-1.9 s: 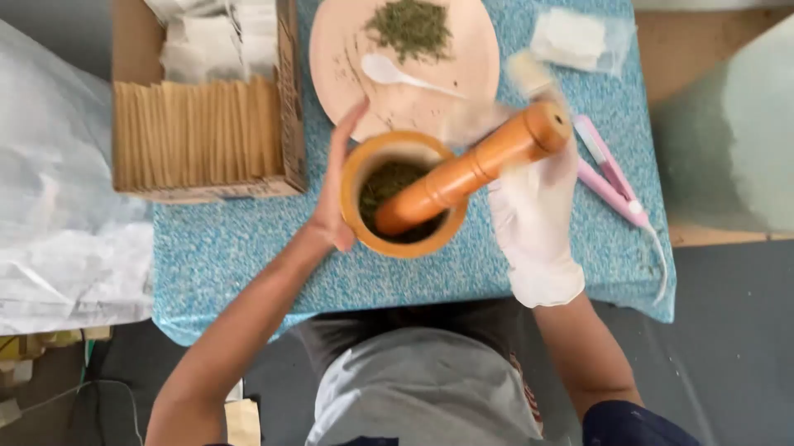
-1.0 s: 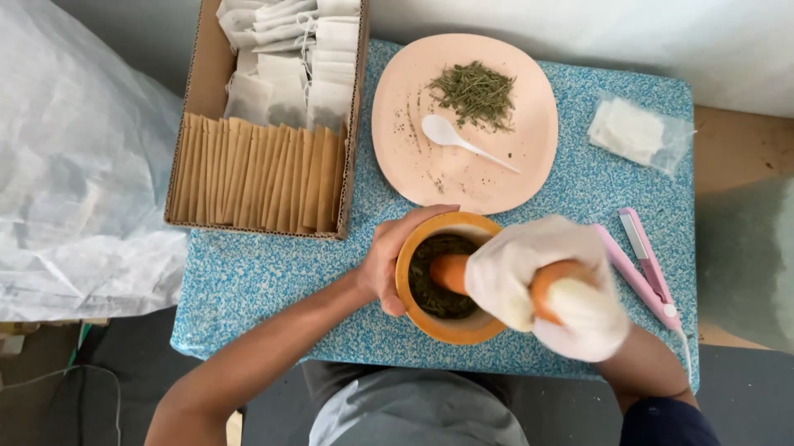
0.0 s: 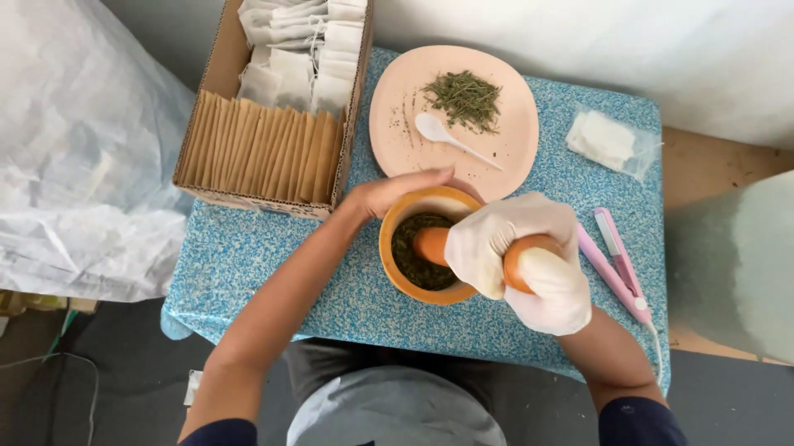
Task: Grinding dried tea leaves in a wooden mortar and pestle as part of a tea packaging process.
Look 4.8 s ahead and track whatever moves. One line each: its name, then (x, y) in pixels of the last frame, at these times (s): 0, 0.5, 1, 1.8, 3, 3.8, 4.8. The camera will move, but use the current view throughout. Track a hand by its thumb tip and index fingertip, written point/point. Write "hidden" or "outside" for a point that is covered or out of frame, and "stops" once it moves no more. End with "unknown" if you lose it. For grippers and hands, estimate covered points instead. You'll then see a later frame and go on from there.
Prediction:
wooden pestle: (484, 255) (476, 221) (487, 239) (468, 218) (435, 233) (458, 238) (493, 246)
left hand: (456, 171)/(484, 209) (449, 174)/(462, 230) (451, 171)/(444, 221) (453, 171)/(449, 222) (449, 167)/(479, 218) (455, 164)/(467, 219) (458, 169)/(464, 221)
right hand: (508, 253)/(492, 291) (537, 224)/(493, 289) (512, 244)/(511, 303) (488, 218)/(480, 273) (458, 266)/(462, 303) (467, 259)/(468, 295) (496, 248)/(501, 292)

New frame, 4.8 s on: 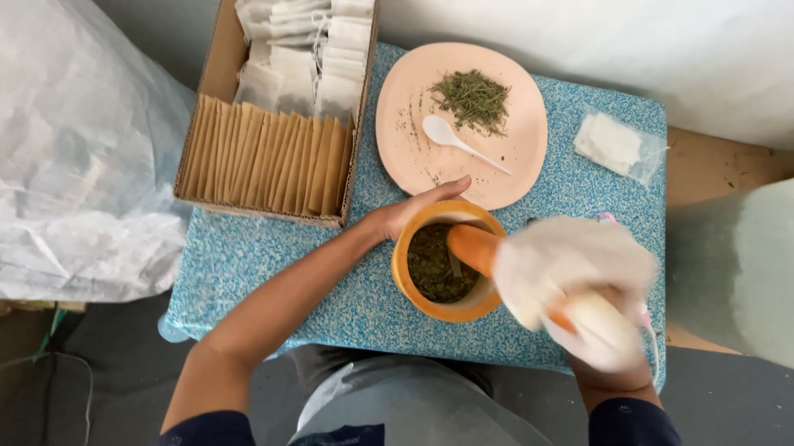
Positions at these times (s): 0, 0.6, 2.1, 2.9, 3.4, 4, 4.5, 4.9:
wooden pestle: (524, 280) (521, 262) (500, 277) (513, 281) (485, 274) (481, 270) (477, 267) (505, 272)
right hand: (532, 288)/(528, 323) (560, 250)/(518, 272) (534, 276)/(494, 312) (466, 300)/(488, 289) (449, 295)/(475, 279) (454, 289)/(460, 274) (500, 251)/(485, 265) (510, 257)/(496, 270)

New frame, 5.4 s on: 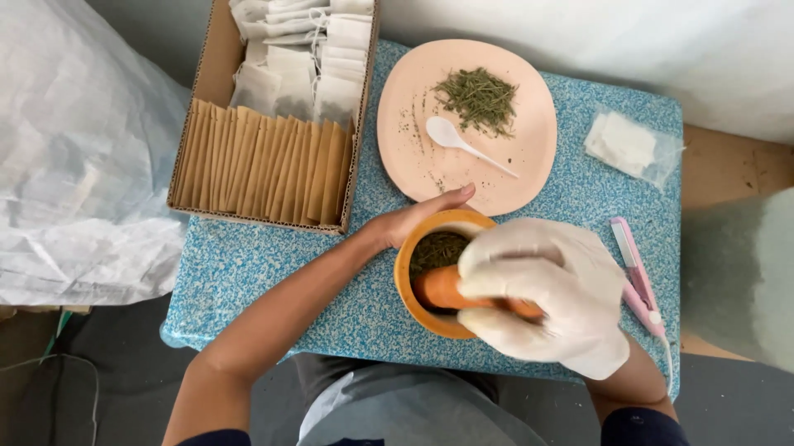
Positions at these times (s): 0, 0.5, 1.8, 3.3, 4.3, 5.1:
wooden pestle: (486, 291) (496, 312) (487, 289) (492, 282) (518, 272) (519, 277)
left hand: (475, 185)/(497, 238) (476, 185)/(488, 241) (473, 181)/(492, 236) (468, 173)/(475, 237) (466, 176)/(480, 244) (465, 176)/(469, 240)
right hand: (514, 292)/(495, 295) (475, 336)/(475, 341) (450, 293)/(453, 270) (496, 319)/(482, 288) (535, 309)/(517, 267) (568, 336)/(547, 287)

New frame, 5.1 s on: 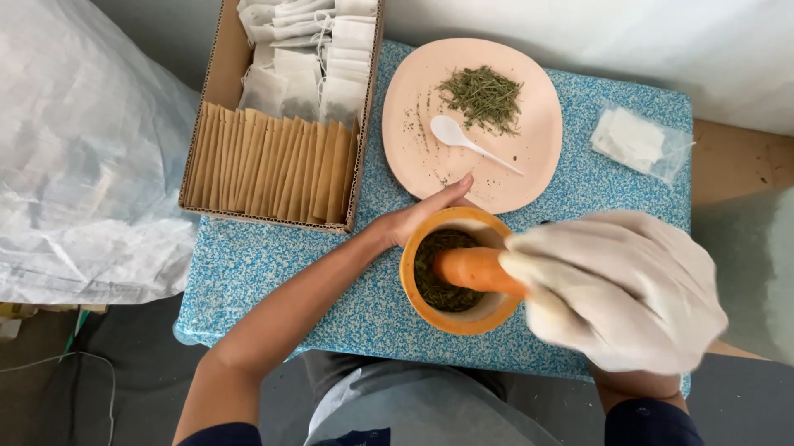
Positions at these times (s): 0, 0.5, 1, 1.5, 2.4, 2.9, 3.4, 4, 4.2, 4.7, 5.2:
wooden pestle: (521, 275) (504, 271) (477, 264) (493, 267) (492, 267) (482, 260) (489, 264) (494, 264) (513, 268) (487, 263) (499, 271)
left hand: (470, 177)/(475, 240) (472, 176)/(497, 240) (473, 176)/(487, 241) (475, 176)/(492, 239) (472, 176)/(485, 242) (472, 177)/(480, 241) (472, 175)/(483, 241) (475, 175)/(498, 238) (475, 175)/(498, 239) (474, 178)/(477, 239) (476, 179)/(475, 238)
right hand: (568, 332)/(548, 285) (495, 299)/(482, 255) (461, 282)/(460, 236) (477, 268)/(463, 240) (472, 259)/(463, 217) (465, 267)/(469, 215) (466, 266)/(469, 214) (473, 267)/(480, 226) (490, 262)/(477, 240) (491, 259)/(463, 222) (480, 260)/(470, 221)

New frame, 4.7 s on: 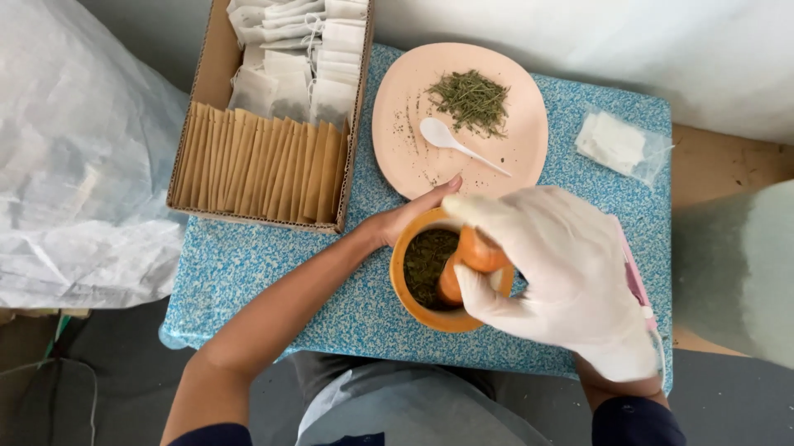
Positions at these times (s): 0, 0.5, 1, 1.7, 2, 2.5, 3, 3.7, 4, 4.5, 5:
wooden pestle: (474, 258) (486, 265) (468, 264) (481, 253) (497, 256) (503, 261) (477, 269) (474, 268) (490, 262) (484, 270) (501, 261)
left hand: (462, 177)/(466, 237) (463, 179)/(463, 237) (463, 180)/(478, 237) (460, 181)/(486, 230) (461, 180)/(482, 236) (461, 178)/(484, 235) (458, 180)/(478, 237) (459, 181)/(477, 240) (459, 181)/(484, 239) (461, 182)/(490, 236) (459, 181)/(475, 237)
right hand: (477, 253)/(449, 218) (467, 255)/(456, 217) (454, 268)/(462, 224) (473, 262)/(478, 206) (483, 245)/(495, 205) (487, 250)/(507, 205) (474, 285)/(479, 220) (467, 276)/(483, 221) (485, 290)/(499, 217) (478, 277)/(513, 210) (501, 271)/(532, 204)

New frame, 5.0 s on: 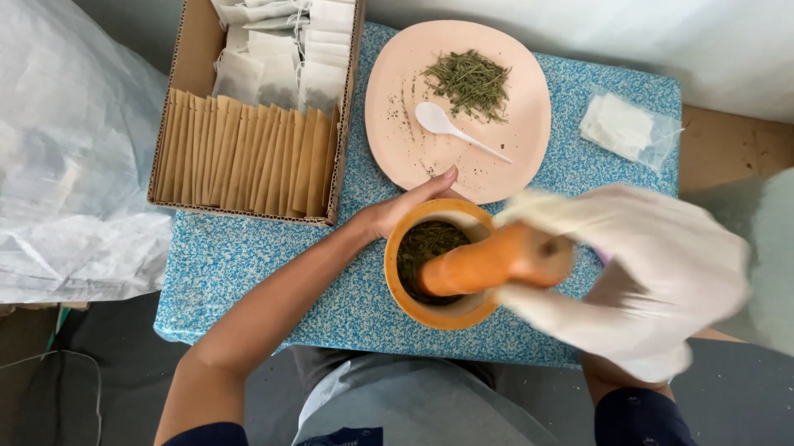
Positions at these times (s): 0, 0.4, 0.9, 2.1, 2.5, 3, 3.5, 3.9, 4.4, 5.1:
wooden pestle: (499, 261) (492, 257) (506, 256) (458, 273) (477, 272) (490, 250) (471, 257) (468, 309) (469, 279) (503, 308)
left hand: (457, 172)/(472, 230) (458, 170)/(487, 228) (459, 170)/(485, 228) (462, 168)/(495, 230) (459, 170)/(479, 229) (458, 170)/(480, 228) (456, 163)/(490, 215) (457, 165)/(492, 216) (458, 167)/(488, 221) (457, 170)/(485, 223)
right hand: (498, 272)/(533, 202) (509, 269)/(520, 217) (530, 268)/(562, 228) (450, 320)/(460, 256) (469, 326)/(496, 268) (486, 256)/(515, 225) (537, 256)/(565, 216) (516, 308)/(464, 264) (512, 246)/(491, 280) (516, 302)/(522, 334)

